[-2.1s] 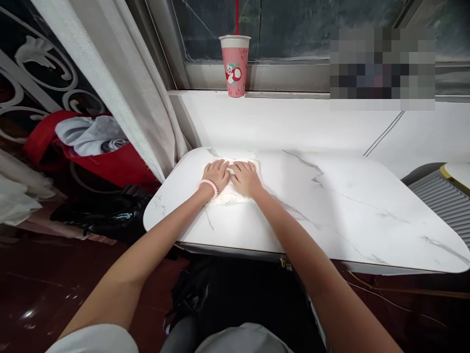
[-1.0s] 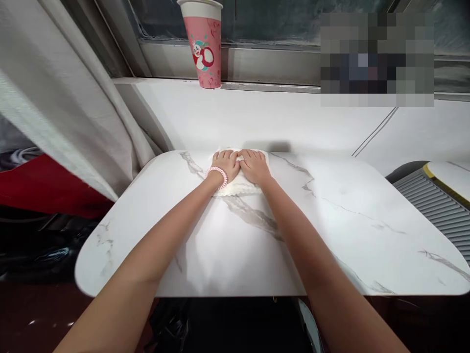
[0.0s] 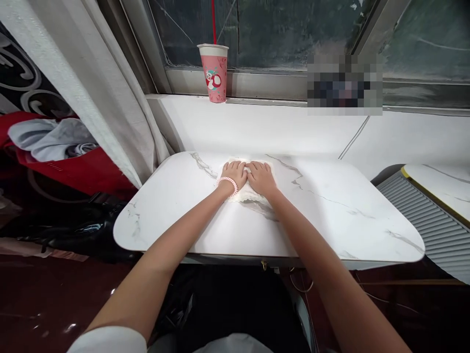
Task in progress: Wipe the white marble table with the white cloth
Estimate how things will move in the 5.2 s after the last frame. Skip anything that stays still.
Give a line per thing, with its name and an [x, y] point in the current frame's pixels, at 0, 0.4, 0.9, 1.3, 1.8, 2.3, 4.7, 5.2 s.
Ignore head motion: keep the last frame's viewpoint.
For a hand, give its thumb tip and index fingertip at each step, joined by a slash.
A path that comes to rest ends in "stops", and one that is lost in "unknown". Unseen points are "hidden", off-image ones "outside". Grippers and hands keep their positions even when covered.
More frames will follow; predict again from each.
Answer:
white cloth: [246, 182] [257, 223] [266, 194] [269, 168] [272, 168] [275, 204] [296, 199] [294, 200]
left hand: [244, 171]/[246, 165] [255, 208]/[253, 195] [264, 181]/[263, 175] [266, 156]/[267, 155] [268, 158]/[268, 155] [273, 189]/[269, 179] [289, 187]/[283, 177] [289, 186]/[284, 177]
right hand: [250, 173]/[245, 167] [261, 211]/[254, 198] [271, 184]/[263, 176] [271, 158]/[265, 155] [274, 160]/[269, 156] [280, 192]/[271, 184] unknown

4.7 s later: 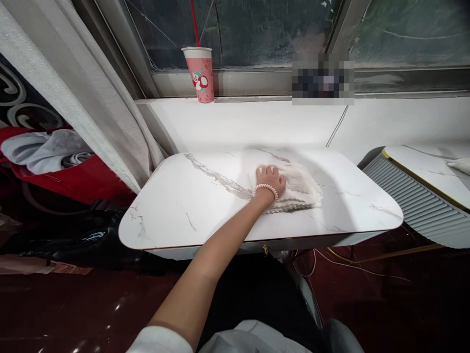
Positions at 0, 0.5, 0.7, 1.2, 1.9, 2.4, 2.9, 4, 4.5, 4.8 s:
white cloth: [289, 187] [287, 188] [288, 188] [282, 179] [314, 178] [373, 219] [338, 181] [311, 180] [267, 219] [229, 211]
left hand: [281, 176]/[275, 168] [281, 175]/[275, 168] [281, 175]/[275, 168] [277, 165]/[273, 160] [312, 165]/[302, 159] [381, 209]/[362, 191] [339, 168]/[332, 162] [312, 172]/[307, 164] [255, 202]/[262, 191] [218, 194]/[228, 184]

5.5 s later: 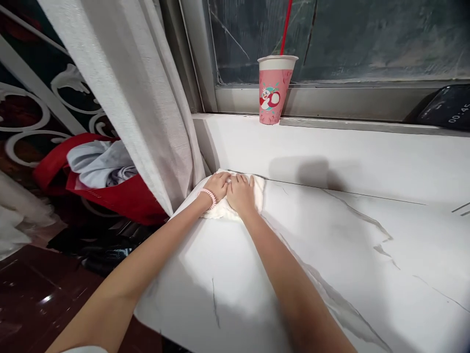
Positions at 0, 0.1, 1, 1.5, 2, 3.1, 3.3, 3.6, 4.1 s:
white cloth: [231, 196] [236, 192] [212, 324] [257, 219] [279, 197] [302, 335] [311, 279] [308, 233] [314, 207]
left hand: [226, 183]/[231, 177] [231, 179]/[236, 175] [207, 285]/[215, 252] [255, 205]/[257, 194] [277, 183]/[277, 176] [302, 303]/[292, 264] [307, 257]/[300, 234] [307, 217]/[302, 205] [308, 192]/[304, 185]
right hand: [231, 183]/[229, 179] [236, 179]/[234, 176] [214, 296]/[212, 269] [260, 205]/[253, 199] [288, 184]/[279, 180] [316, 315]/[297, 279] [320, 262]/[305, 242] [318, 220]/[306, 210] [317, 195]/[307, 188]

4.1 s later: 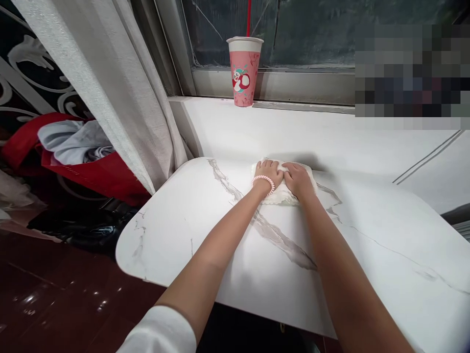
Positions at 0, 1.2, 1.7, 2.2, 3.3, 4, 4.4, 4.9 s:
white cloth: [284, 183] [315, 274] [309, 212] [309, 189] [382, 306] [341, 204] [342, 197] [370, 237]
left hand: [279, 170]/[277, 165] [315, 256]/[304, 228] [309, 200]/[302, 184] [309, 176]/[301, 167] [390, 286]/[364, 244] [342, 187]/[334, 178] [345, 183]/[337, 174] [378, 220]/[360, 202]
right hand: [286, 172]/[279, 167] [319, 254]/[304, 235] [311, 199]/[302, 190] [313, 177]/[307, 171] [391, 278]/[368, 251] [346, 187]/[336, 179] [348, 182]/[340, 174] [376, 217]/[365, 203]

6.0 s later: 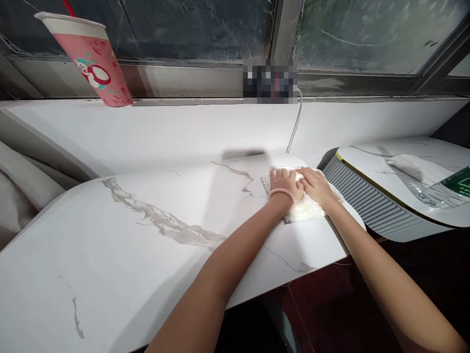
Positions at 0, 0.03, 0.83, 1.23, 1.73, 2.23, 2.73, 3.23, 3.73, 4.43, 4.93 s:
white cloth: [302, 196] [299, 194] [276, 171] [280, 191] [283, 235] [257, 217] [246, 186] [240, 175] [241, 184] [238, 253] [227, 225]
left hand: [298, 181]/[292, 174] [295, 179]/[290, 172] [272, 158]/[268, 154] [277, 178]/[271, 170] [276, 219]/[267, 202] [252, 203]/[248, 191] [241, 174]/[239, 167] [235, 161]/[235, 157] [238, 174]/[235, 167] [230, 240]/[227, 219] [216, 211]/[219, 199]
right hand: [301, 178]/[293, 172] [299, 176]/[291, 170] [276, 157]/[271, 153] [280, 176]/[275, 169] [279, 214]/[273, 201] [257, 199]/[251, 191] [246, 172]/[242, 167] [241, 160]/[238, 156] [243, 174]/[240, 167] [237, 234]/[233, 218] [224, 208]/[221, 198]

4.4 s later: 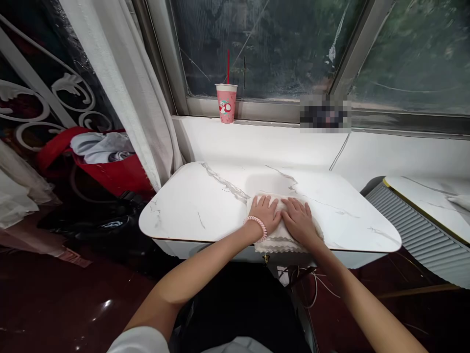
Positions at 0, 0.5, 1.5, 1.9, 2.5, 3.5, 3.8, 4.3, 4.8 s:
white cloth: [283, 224] [275, 206] [255, 174] [254, 177] [236, 226] [230, 180] [217, 171] [191, 186] [190, 219]
left hand: [281, 211]/[277, 200] [271, 193]/[271, 188] [252, 163]/[254, 161] [250, 168]/[251, 165] [234, 209]/[236, 199] [229, 168]/[232, 164] [216, 163]/[218, 157] [190, 175]/[193, 170] [185, 203]/[188, 195]
right hand: [285, 210]/[281, 201] [275, 194]/[272, 188] [258, 164]/[256, 162] [256, 169]/[255, 165] [239, 212]/[240, 199] [232, 169]/[234, 166] [219, 162]/[221, 162] [191, 177]/[197, 170] [189, 210]/[191, 195]

